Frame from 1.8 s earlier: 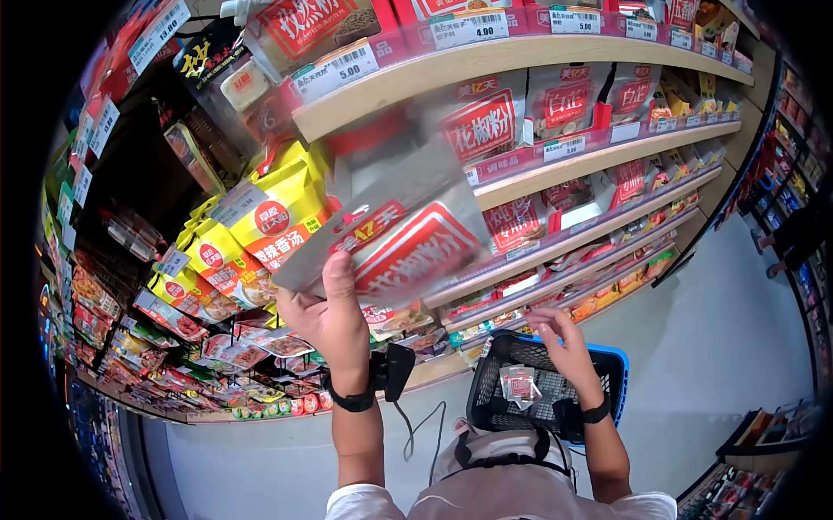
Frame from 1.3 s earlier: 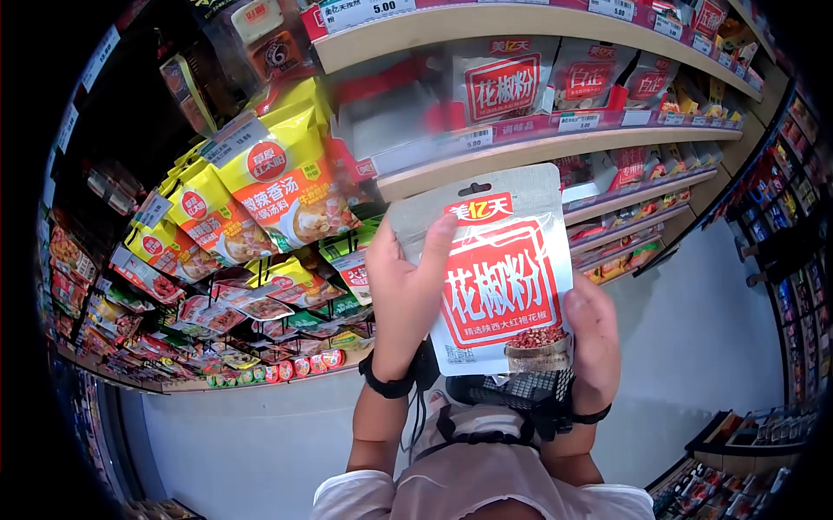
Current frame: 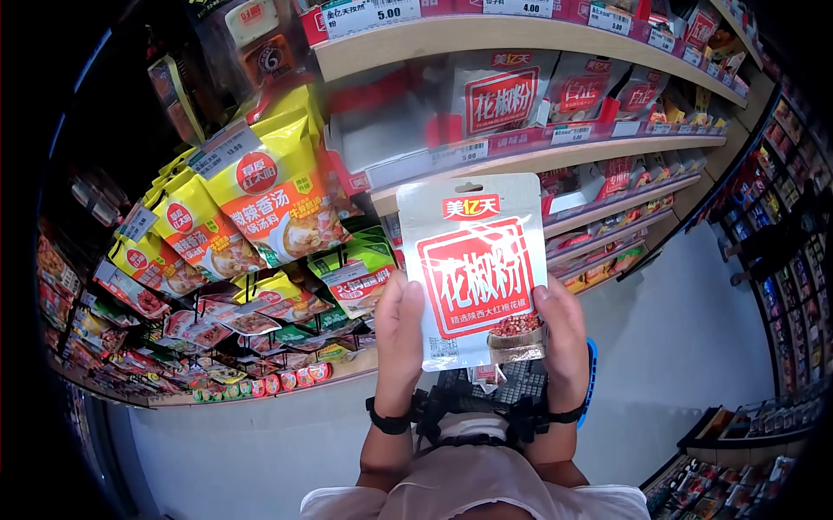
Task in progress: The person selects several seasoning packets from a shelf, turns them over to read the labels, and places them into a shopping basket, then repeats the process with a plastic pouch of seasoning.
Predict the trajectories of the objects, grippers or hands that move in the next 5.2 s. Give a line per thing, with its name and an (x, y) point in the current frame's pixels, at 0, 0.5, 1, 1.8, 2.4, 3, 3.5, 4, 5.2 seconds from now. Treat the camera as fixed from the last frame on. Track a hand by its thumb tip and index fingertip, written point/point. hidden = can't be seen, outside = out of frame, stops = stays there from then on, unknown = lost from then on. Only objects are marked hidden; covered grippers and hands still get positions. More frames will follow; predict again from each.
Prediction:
silver and red Sichuan pepper powder packet: (476, 270) (444, 270) (440, 273) (450, 266) (422, 262) (364, 316) (407, 330) (510, 308) (523, 309)
left hand: (412, 284)/(426, 289) (381, 288)/(397, 298) (376, 294)/(389, 308) (383, 288)/(397, 293) (369, 316)/(392, 311) (349, 365)/(353, 342) (424, 394)/(429, 390) (515, 379)/(505, 357) (528, 379)/(528, 366)
right hand: (539, 287)/(513, 279) (516, 303)/(498, 335) (529, 310)/(490, 336) (527, 345)/(499, 349) (492, 337)/(486, 354) (447, 360)/(451, 375) (485, 359)/(487, 373) (575, 345)/(558, 348) (562, 356)/(552, 348)

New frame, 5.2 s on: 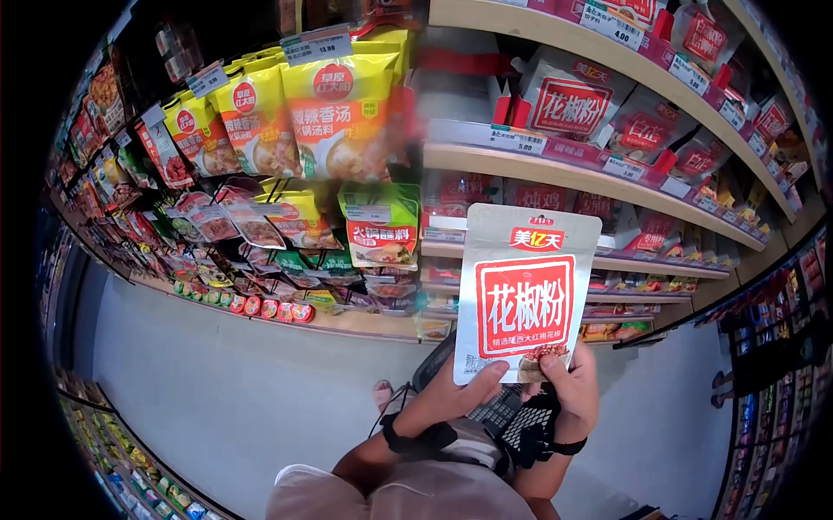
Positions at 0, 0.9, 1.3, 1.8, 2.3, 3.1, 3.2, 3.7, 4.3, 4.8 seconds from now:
silver and red Sichuan pepper powder packet: (525, 295) (493, 276) (464, 275) (453, 279) (507, 385) (574, 381) (570, 383) (465, 409) (470, 374) (470, 374)
left hand: (502, 366)/(507, 356) (371, 284)/(383, 300) (303, 266)/(322, 294) (295, 276)/(320, 276) (415, 372)/(443, 365) (571, 397)/(604, 381) (570, 393)/(601, 377) (476, 396)/(476, 394) (513, 280)/(520, 278) (542, 108)/(535, 67)
right hand: (545, 356)/(537, 348) (418, 296)/(412, 296) (364, 286)/(359, 289) (369, 289)/(365, 285) (486, 312)/(453, 264) (638, 351)/(616, 319) (631, 347)/(611, 317) (485, 407)/(488, 400) (502, 337)/(494, 337) (531, 277)/(520, 286)

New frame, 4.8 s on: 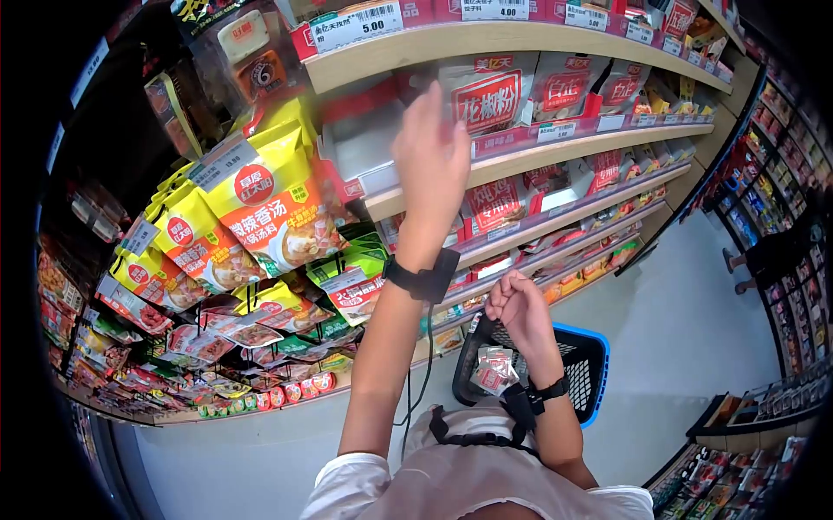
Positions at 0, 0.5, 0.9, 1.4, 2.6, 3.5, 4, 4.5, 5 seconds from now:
silver and red Sichuan pepper powder packet: (488, 99) (496, 91) (394, 252) (408, 314) (528, 248) (536, 253) (601, 302) (578, 363) (502, 277)
left hand: (459, 125)/(435, 87) (473, 126)/(450, 110) (395, 185)/(426, 165) (414, 263)/(501, 245) (480, 279)/(498, 250) (457, 264)/(494, 248) (563, 306)/(561, 312) (478, 385)/(475, 380) (460, 296)/(469, 268)
right hand: (515, 278)/(510, 291) (523, 278)/(517, 287) (573, 240)/(549, 244) (490, 361)/(492, 351) (590, 295)/(576, 280) (603, 296)/(582, 289) (630, 294)/(626, 298) (573, 368)/(571, 368) (520, 319)/(500, 303)

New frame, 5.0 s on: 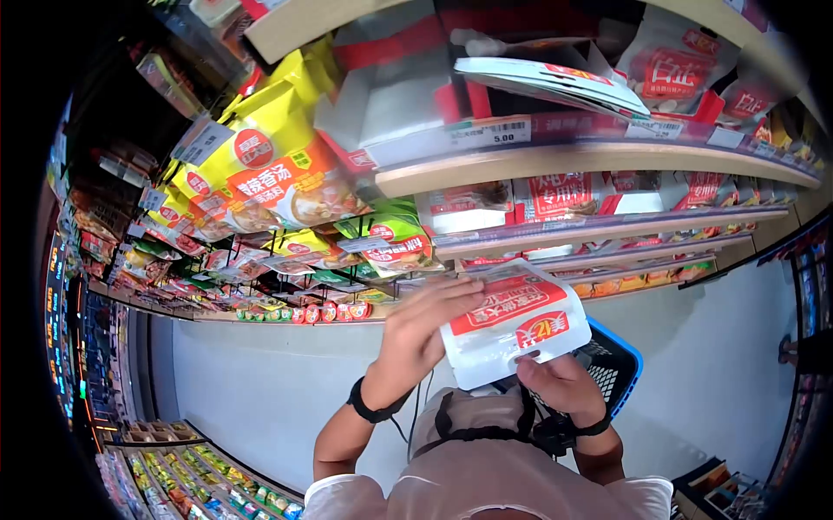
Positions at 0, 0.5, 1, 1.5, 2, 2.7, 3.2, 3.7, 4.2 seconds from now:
silver and red Sichuan pepper powder packet: (512, 321) (375, 145) (388, 70) (385, 69) (378, 63) (404, 67) (400, 61) (404, 57) (394, 51)
left hand: (458, 321)/(476, 295) (320, 162)/(333, 137) (324, 42)/(329, 29) (304, 26)/(324, 14) (308, 24)/(323, 16) (358, 23)/(359, 16) (375, 27)/(372, 12) (394, 92)/(396, 60) (403, 105)/(396, 96)
right hand: (514, 379)/(503, 346) (485, 380)/(466, 362) (446, 377)/(428, 365) (396, 321)/(395, 281) (384, 165)/(398, 149) (393, 181)/(401, 146) (395, 187)/(402, 141) (398, 182)/(408, 136) (616, 187)/(643, 167)

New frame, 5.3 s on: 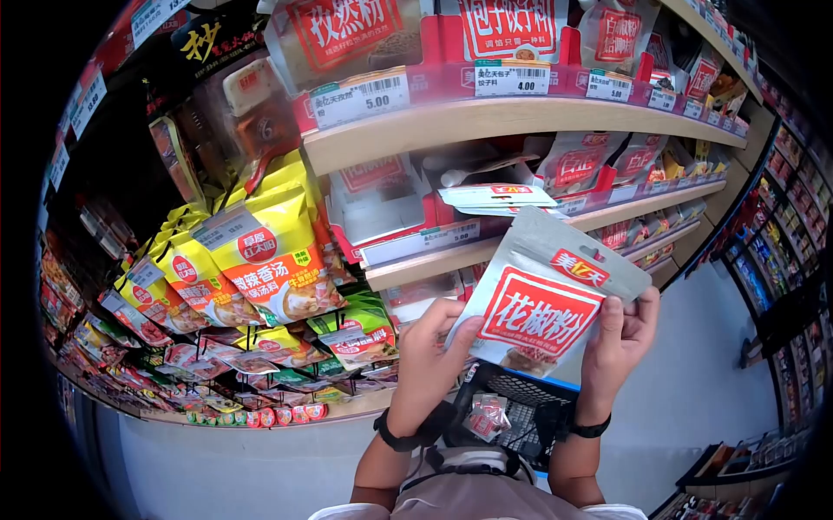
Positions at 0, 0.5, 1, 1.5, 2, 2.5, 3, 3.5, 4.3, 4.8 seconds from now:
silver and red Sichuan pepper powder packet: (547, 299) (510, 341) (547, 371) (571, 382) (579, 382) (591, 379) (588, 382) (586, 388) (583, 389) (575, 390)
left hand: (480, 328)/(466, 307) (492, 371)/(495, 357) (518, 383)/(519, 383) (553, 393)/(551, 397) (573, 397)/(567, 405) (580, 390)/(586, 392) (580, 395)/(587, 394) (580, 400)/(587, 403) (576, 401)/(580, 398) (573, 389)/(577, 388)
right hand: (613, 299)/(623, 281) (540, 373)/(533, 359) (573, 386)/(561, 370) (609, 380)/(594, 379) (637, 369)/(606, 373) (650, 363)/(618, 369) (645, 370)/(621, 370) (644, 375)/(621, 375) (648, 378)/(622, 377) (639, 370)/(614, 372)

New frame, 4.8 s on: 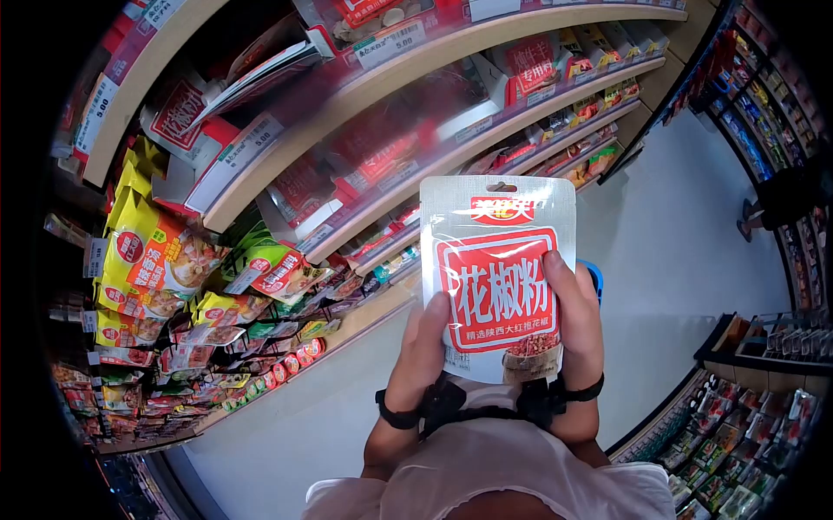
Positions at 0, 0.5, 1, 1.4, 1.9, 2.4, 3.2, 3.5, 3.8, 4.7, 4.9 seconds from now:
silver and red Sichuan pepper powder packet: (498, 279) (523, 336) (474, 299) (474, 299) (474, 299) (474, 299) (474, 299) (474, 299) (474, 299) hidden hidden
silver and red Sichuan pepper powder packet: (256, 77) (256, 77) (256, 77) (256, 77) (166, 114) (192, 234) (227, 236) (278, 226) (292, 238) (319, 258) (306, 252)
left hand: (435, 295)/(467, 287) (450, 343)/(451, 336) (379, 307)/(388, 305) (205, 216)/(198, 188) (191, 206)/(120, 164) (184, 287)/(197, 240) (193, 283)/(207, 230) (213, 277)/(216, 227) (223, 292)/(223, 234) (237, 310)/(238, 243) (220, 327)/(217, 256)
right hand: (555, 252)/(521, 257) (532, 321)/(530, 323) (480, 290)/(475, 295) (342, 117)/(355, 89) (194, 99)/(179, 80) (199, 413)/(185, 373) (225, 408)/(211, 371) (185, 455)/(171, 435) (144, 514)/(162, 506) (167, 498)/outside (194, 499)/(204, 515)

